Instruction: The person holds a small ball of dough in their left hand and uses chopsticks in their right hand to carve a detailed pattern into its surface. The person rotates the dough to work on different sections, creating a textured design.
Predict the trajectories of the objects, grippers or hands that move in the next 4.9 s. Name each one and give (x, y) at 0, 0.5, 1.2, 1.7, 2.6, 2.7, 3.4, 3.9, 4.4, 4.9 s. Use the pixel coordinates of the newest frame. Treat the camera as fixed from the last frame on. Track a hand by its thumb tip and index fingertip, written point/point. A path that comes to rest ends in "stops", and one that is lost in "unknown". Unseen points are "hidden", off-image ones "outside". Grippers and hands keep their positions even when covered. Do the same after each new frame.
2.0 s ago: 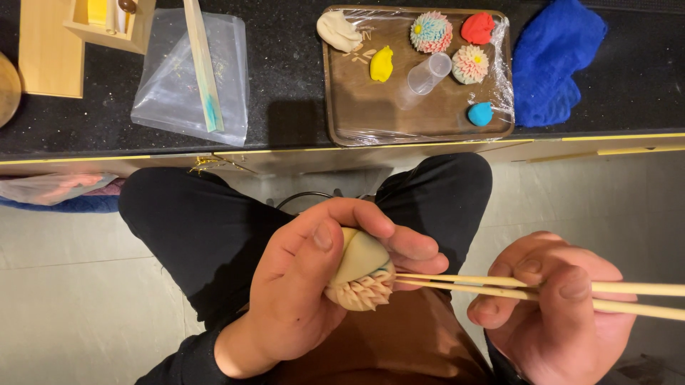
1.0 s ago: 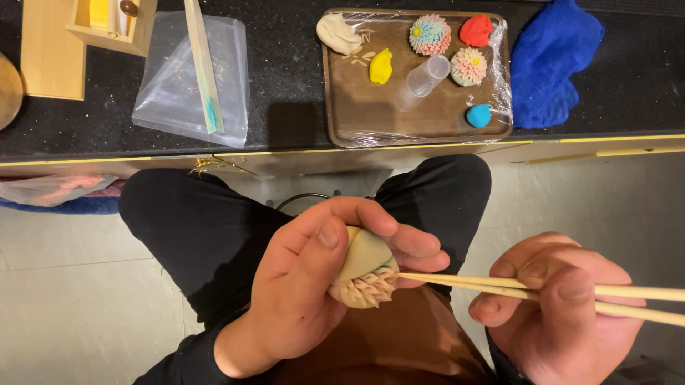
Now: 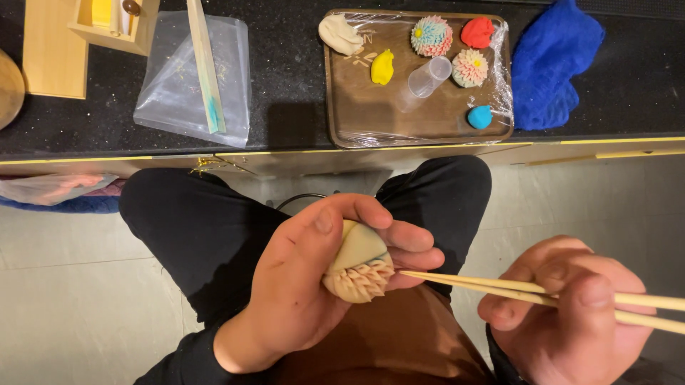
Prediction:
cream dough ball with carved petals: (359, 262) (354, 250) (349, 235) (351, 238) (350, 241) (351, 241) (345, 241) (345, 243) stops
pair of wooden chopsticks: (550, 293) (555, 286) (529, 283) (526, 285) (522, 284) (522, 284) (530, 293) (522, 290) (517, 286) (517, 283)
left hand: (335, 215)/(386, 227) (333, 195)/(383, 213) (319, 179)/(374, 193) (320, 181)/(376, 195) (320, 182)/(376, 199) (320, 182)/(376, 199) (304, 187)/(364, 202) (305, 192)/(365, 205) (303, 193)/(363, 206) (303, 199)/(361, 208)
right hand: (582, 283)/(545, 285) (594, 279)/(548, 268) (563, 287)/(520, 271) (556, 288)/(511, 273) (544, 285)/(506, 272) (543, 283)/(506, 271) (554, 288)/(518, 281) (543, 282)/(506, 279) (532, 271)/(497, 268) (531, 266)/(498, 268)

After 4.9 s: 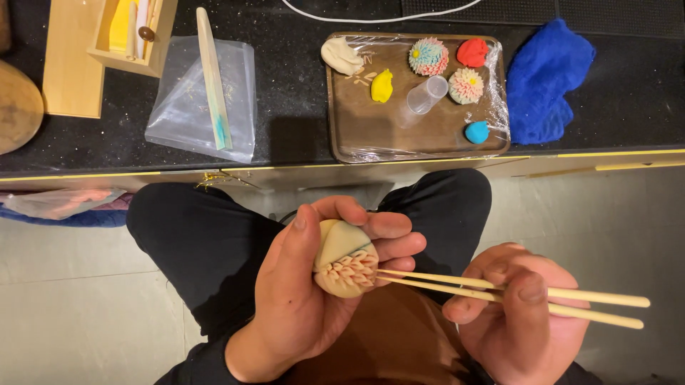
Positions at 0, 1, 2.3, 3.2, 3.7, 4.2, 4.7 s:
cream dough ball with carved petals: (346, 259) (350, 261) (347, 233) (370, 247) stops
pair of wooden chopsticks: (513, 294) (521, 295) (535, 302) (531, 315) stops
left hand: (306, 213)/(361, 222) (310, 215)/(366, 223) (306, 179)/(363, 192) (342, 195)/(390, 207) stops
right hand: (525, 277)/(494, 280) (528, 273)/(469, 311) (568, 307)/(528, 285) (561, 330)/(525, 301) (558, 327)/(524, 298) (556, 328)/(521, 298) (554, 327)/(518, 299)

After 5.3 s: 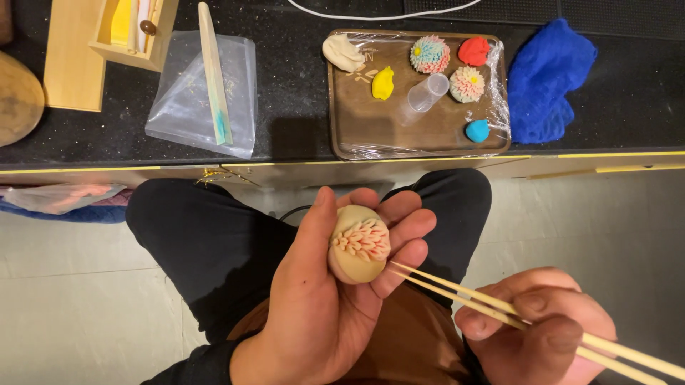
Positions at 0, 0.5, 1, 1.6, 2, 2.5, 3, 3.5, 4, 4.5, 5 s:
cream dough ball with carved petals: (359, 245) (358, 244) (359, 243) (356, 245) (358, 246) (361, 249) (362, 250) (361, 251) (327, 245) (330, 240) (341, 243)
pair of wooden chopsticks: (538, 326) (527, 323) (526, 320) (521, 314) (524, 316) (526, 318) (531, 322) (534, 326) (678, 197) (571, 168) (575, 122)
left hand: (324, 195)/(375, 199) (322, 195)/(372, 198) (321, 194)/(371, 197) (318, 197)/(369, 200) (316, 198)/(371, 202) (318, 202)/(372, 204) (317, 205)/(373, 207) (319, 207)/(372, 207) (294, 203)/(339, 205) (303, 196)/(342, 202) (316, 200)/(353, 208)
right hand: (564, 324)/(525, 306) (552, 319)/(514, 308) (544, 312)/(506, 307) (538, 303)/(502, 303) (539, 304)/(501, 297) (538, 304)/(498, 301) (543, 307)/(503, 306) (543, 307)/(507, 313) (681, 176)/(668, 191) (580, 152)/(571, 155) (561, 112)/(570, 108)

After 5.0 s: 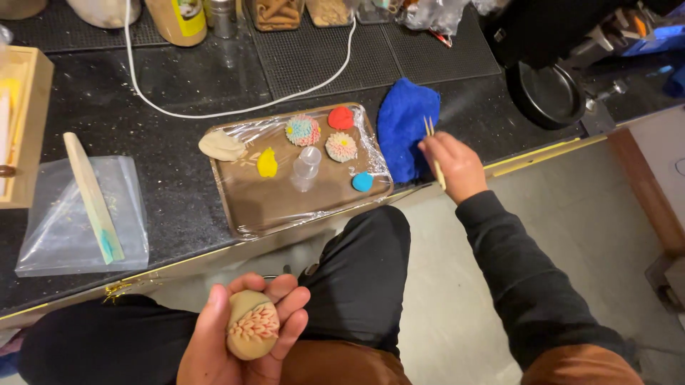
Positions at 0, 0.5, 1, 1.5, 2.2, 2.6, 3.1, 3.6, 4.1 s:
cream dough ball with carved petals: (253, 324) (271, 325) (268, 363) (265, 368) outside outside outside outside outside
pair of wooden chopsticks: (436, 153) (506, 241) (452, 361) (447, 361) (435, 359) (433, 359) (432, 359) (428, 360) (421, 345)
left hand: (218, 289)/(260, 283) (240, 293)/(281, 283) (243, 310)/(295, 316) (243, 311)/(290, 309) (264, 327)/(314, 327) (265, 329)/(315, 327) (265, 329)/(315, 329) (262, 329)/(314, 333) (242, 346)/(298, 337)
right hand: (422, 147)/(428, 143) (500, 221)/(489, 224) (480, 365)/(447, 344) (472, 367)/(443, 348) (460, 353)/(432, 341) (454, 355)/(427, 344) (449, 360)/(425, 349) (442, 361)/(424, 348) (432, 326)/(411, 327)

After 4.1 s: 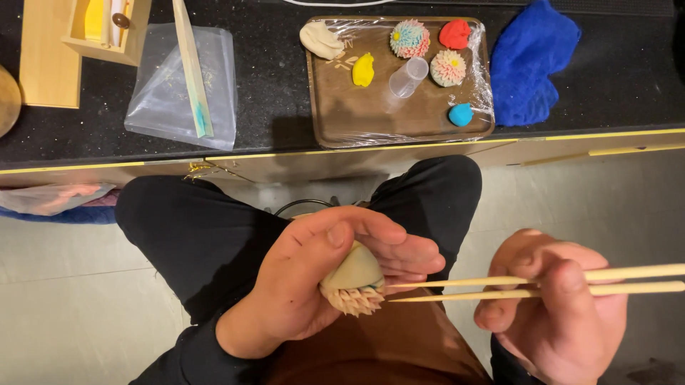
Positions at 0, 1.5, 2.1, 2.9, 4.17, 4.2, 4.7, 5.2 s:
cream dough ball with carved petals: (353, 279) (353, 282) (355, 282) (357, 282) (339, 236) (338, 235) (326, 240) (338, 235)
pair of wooden chopsticks: (537, 286) (523, 280) (521, 278) (525, 279) (613, 188) (612, 172) (552, 135) (618, 197)
left hand: (349, 231)/(402, 240) (348, 239)/(403, 240) (350, 241)/(404, 242) (352, 239)/(406, 242) (322, 180)/(369, 186) (322, 180)/(368, 185) (311, 188)/(352, 191) (322, 179)/(365, 185)
right hand: (564, 268)/(524, 265) (537, 260)/(506, 268) (533, 255)/(499, 267) (529, 257)/(497, 278) (641, 167)/(597, 172) (635, 148)/(600, 153) (561, 118)/(552, 123) (648, 179)/(613, 176)

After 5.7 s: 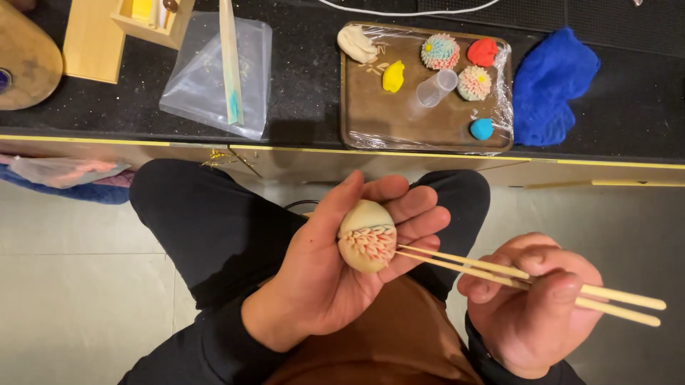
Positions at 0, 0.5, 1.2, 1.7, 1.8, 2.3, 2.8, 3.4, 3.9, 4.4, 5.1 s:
pair of wooden chopsticks: (531, 281) (526, 277) (520, 272) (543, 285) (539, 286) (533, 286) (530, 282) (529, 279) (530, 279) (531, 280) (536, 283)
left hand: (358, 178)/(404, 185) (358, 177)/(406, 187) (356, 176)/(404, 186) (350, 177)/(398, 187) (349, 179)/(398, 188) (347, 180)/(396, 189) (347, 181)/(395, 188) (344, 179)/(396, 188) (345, 180)/(397, 189) stops
right hand: (567, 282)/(529, 264) (556, 279)/(522, 260) (543, 270)/(515, 254) (570, 276)/(534, 266) (563, 274)/(525, 271) (551, 275)/(519, 271) (540, 270)/(508, 268) (536, 260)/(506, 263) (536, 262)/(501, 268) (538, 259)/(492, 279) (542, 265)/(511, 272)

